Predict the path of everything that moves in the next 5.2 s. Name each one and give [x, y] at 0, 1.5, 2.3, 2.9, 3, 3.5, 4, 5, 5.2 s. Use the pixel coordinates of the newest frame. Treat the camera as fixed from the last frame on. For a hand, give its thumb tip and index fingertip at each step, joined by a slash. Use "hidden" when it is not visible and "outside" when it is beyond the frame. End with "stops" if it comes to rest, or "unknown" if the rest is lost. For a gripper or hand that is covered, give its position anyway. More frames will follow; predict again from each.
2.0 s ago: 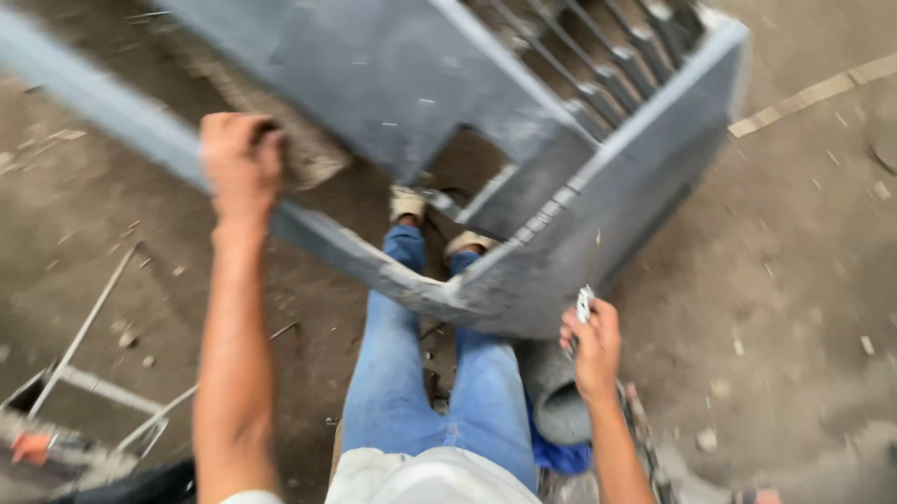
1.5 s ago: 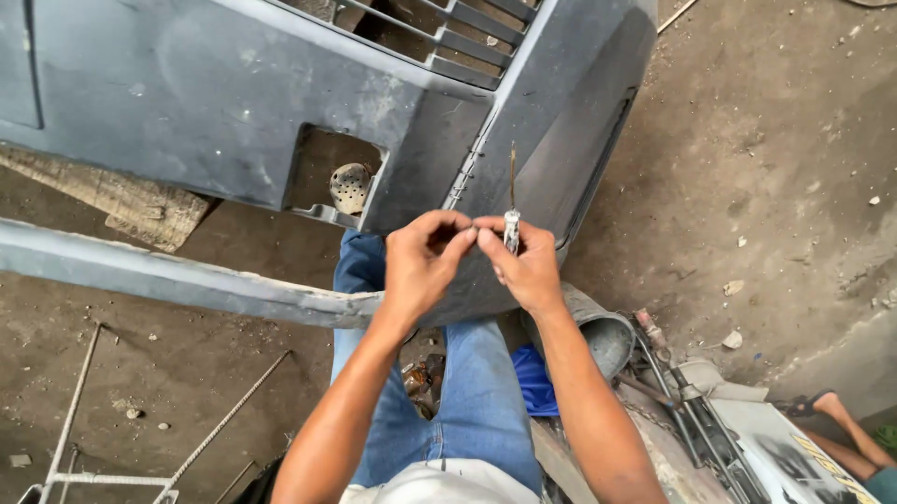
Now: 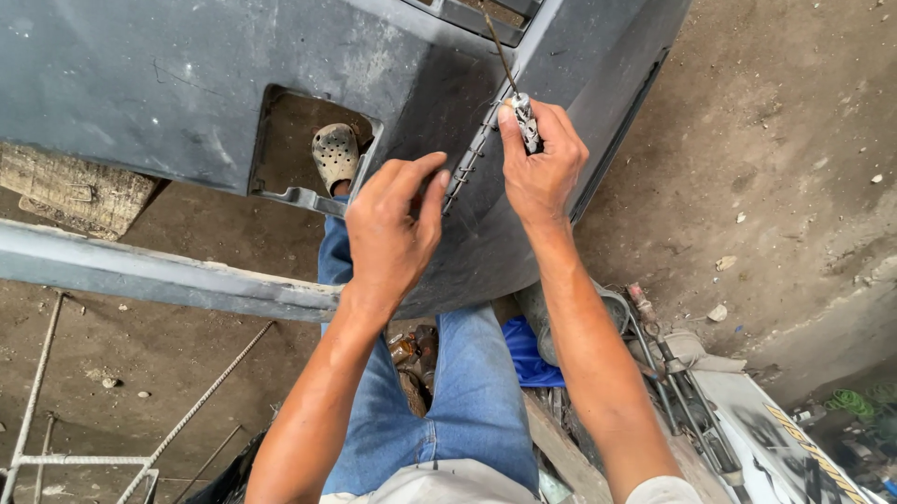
thin awl-like tool with a worn white handle: [526, 120] [534, 94] [533, 107] [534, 105] [535, 105] [534, 100] [534, 102] [564, 93] [562, 92]
left hand: [444, 175]/[441, 156] [478, 139]/[493, 106] [477, 126]/[494, 102] [475, 122]/[498, 100] [477, 122]/[499, 100] [472, 121]/[493, 105] [477, 129]/[494, 100] [404, 158]/[367, 137] [403, 150]/[364, 135]
right hand: [505, 107]/[519, 100] [507, 115]/[505, 119] [501, 113]/[504, 115] [499, 105]/[503, 118] [501, 105]/[504, 115] [499, 100]/[506, 108] [500, 104]/[508, 110] [503, 116]/[540, 96] [495, 111]/[539, 92]

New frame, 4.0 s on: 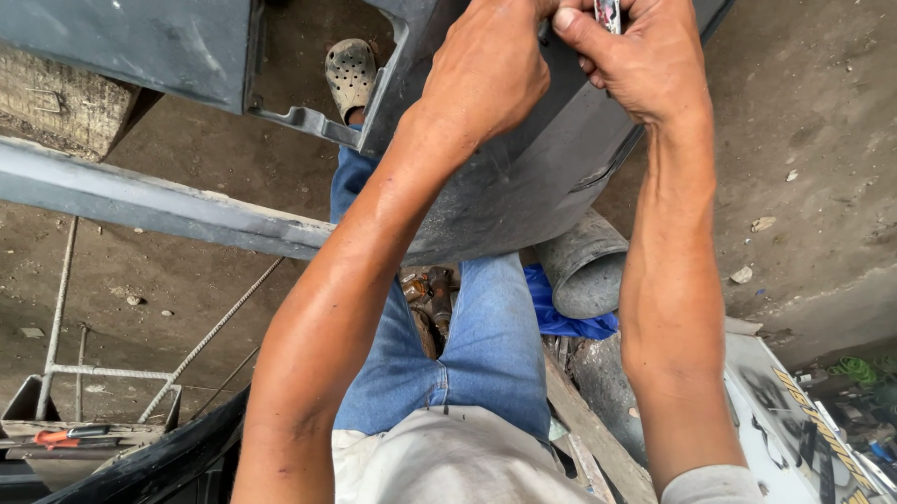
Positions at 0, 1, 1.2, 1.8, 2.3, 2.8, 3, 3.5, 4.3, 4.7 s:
thin awl-like tool with a worn white handle: [607, 11] [644, 3] [642, 1] outside outside outside [626, 0] [634, 65] [499, 180] [489, 209]
left hand: [530, 43]/[557, 5] [444, 67]/[400, 34] [442, 58]/[394, 37] [456, 26]/[396, 107] [450, 18]/[396, 96] [451, 20]/[392, 98] [449, 20]/[393, 100] [407, 73]/[369, 37] [124, 154]/[67, 128] [141, 142]/[133, 149]
right hand: [562, 12]/[570, 22] [561, 32]/[613, 6] [552, 24]/[612, 0] [562, 11]/[619, 5] [569, 23]/[622, 16] [552, 41]/[608, 25] [544, 40]/[602, 27] [572, 76]/[596, 80] [482, 206]/[499, 151] [435, 207]/[454, 202]

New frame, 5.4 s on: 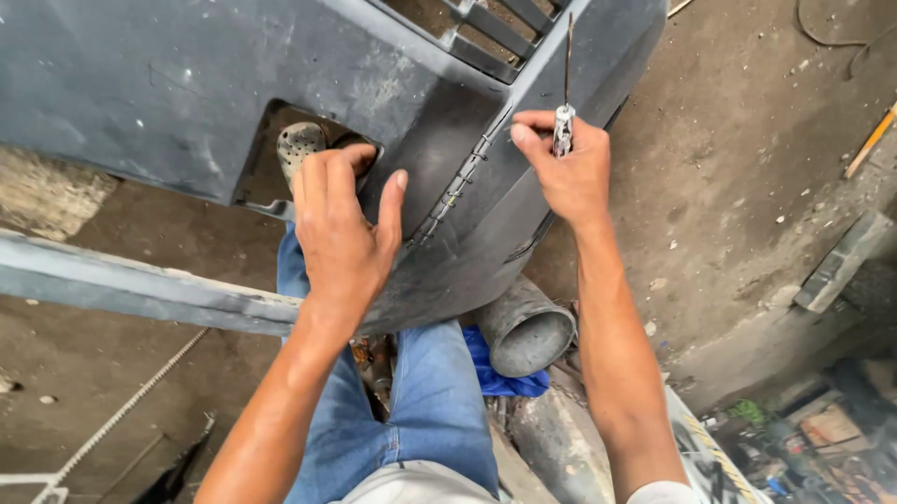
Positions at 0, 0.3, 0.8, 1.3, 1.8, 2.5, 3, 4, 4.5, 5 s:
thin awl-like tool with a worn white handle: [563, 129] [546, 116] [519, 107] [513, 118] [534, 102] [511, 112] [544, 106] [517, 243] [604, 216] [586, 191]
left hand: [395, 173]/[370, 150] [388, 157]/[355, 149] [385, 157]/[351, 151] [389, 159]/[353, 151] [388, 164]/[350, 154] [386, 161]/[347, 150] [384, 163]/[345, 152] [69, 207]/[48, 192] [117, 249]/[105, 240] [352, 242]/[326, 219]
right hand: [517, 130]/[520, 120] [503, 117]/[510, 109] [494, 114]/[504, 107] [492, 114]/[509, 113] [501, 109]/[507, 111] [492, 113]/[513, 114] [508, 119]/[515, 116] [501, 265]/[507, 224] [611, 251]/[628, 214] [596, 212]/[608, 183]

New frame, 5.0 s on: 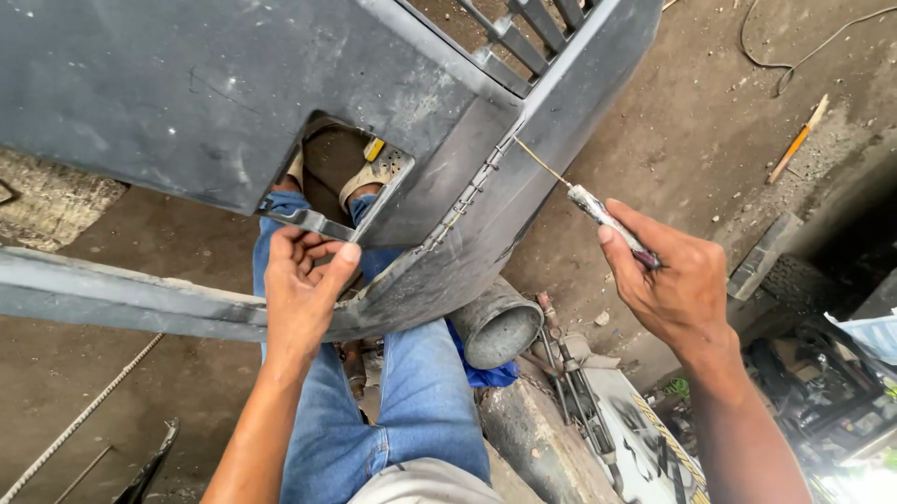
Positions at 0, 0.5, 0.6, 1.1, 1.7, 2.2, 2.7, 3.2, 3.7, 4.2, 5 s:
thin awl-like tool with a worn white handle: [594, 209] [588, 191] [597, 179] [585, 184] [578, 178] [574, 180] [562, 158] [556, 137] [537, 168] [611, 237] [601, 230]
left hand: [352, 252]/[317, 226] [390, 170]/[393, 177] [395, 168]/[398, 175] [398, 171]/[401, 173] [397, 194]/[398, 190] [399, 193]/[400, 185] [393, 194]/[394, 182] [386, 177]/[385, 155] [415, 311]/[401, 304] [455, 205]/[400, 183] [453, 204]/[400, 222]
right hand: [604, 229]/[615, 202] [606, 218]/[607, 187] [620, 210]/[615, 174] [621, 222]/[604, 175] [609, 219]/[588, 169] [589, 201]/[586, 174] [597, 203]/[568, 152] [564, 159]/[561, 141] [564, 210]/[531, 168] [643, 279]/[638, 233] [617, 258]/[607, 221]

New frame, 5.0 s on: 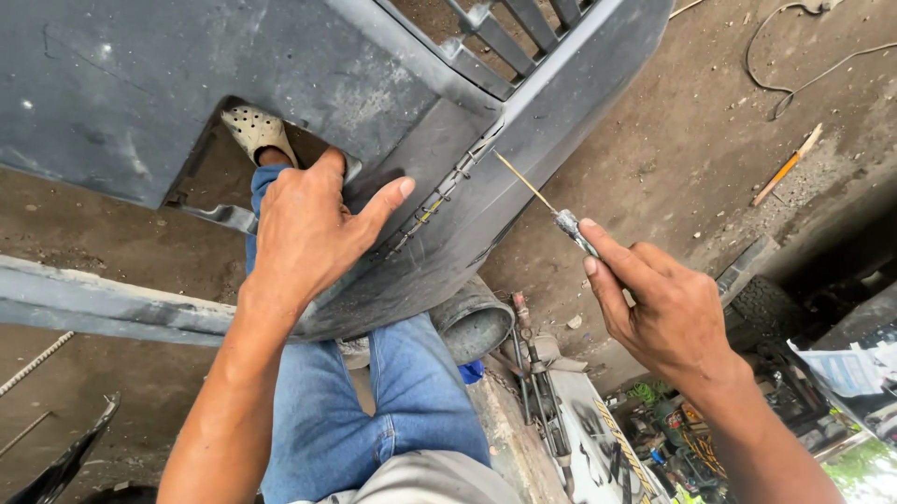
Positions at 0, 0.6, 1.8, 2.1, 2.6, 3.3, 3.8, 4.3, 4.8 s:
thin awl-like tool with a worn white handle: [576, 231] [574, 232] [569, 234] [558, 217] [556, 202] [534, 172] [531, 180] [534, 173] [542, 180]
left hand: [405, 187]/[341, 204] [408, 190]/[344, 204] [407, 189]/[344, 203] [411, 193]/[344, 211] [415, 188]/[351, 193] [408, 181]/[352, 189] [403, 181]/[352, 185] [403, 177]/[357, 180] [407, 177]/[359, 179]
right hand: [591, 265]/[584, 222] [588, 263]/[583, 222] [585, 266]/[578, 224] [583, 261]/[569, 212] [573, 234]/[560, 189] [546, 189]/[549, 165] [568, 229]/[522, 163] [548, 187]/[545, 175] [580, 229]/[531, 159]

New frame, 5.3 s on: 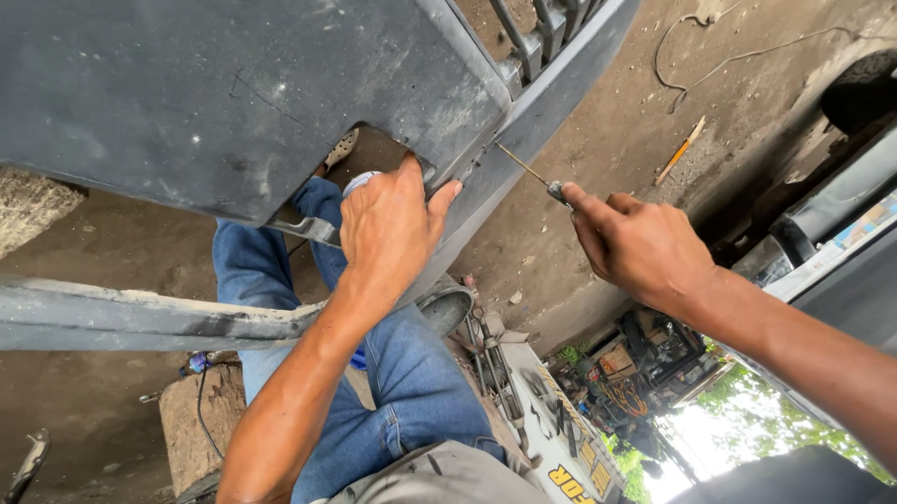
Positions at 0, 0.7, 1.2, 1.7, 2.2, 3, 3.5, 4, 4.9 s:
thin awl-like tool with a worn white handle: [562, 195] [584, 209] [562, 208] [555, 189] [560, 195] [556, 194] [543, 183] [537, 185] [557, 190]
right hand: [581, 225]/[570, 187] [590, 230]/[589, 196] [584, 249]/[547, 189] [568, 192]/[553, 181] [588, 232]/[546, 182] [582, 231]/[543, 182] [554, 196]/[547, 171] [551, 211]/[537, 175] [577, 226]/[543, 178]

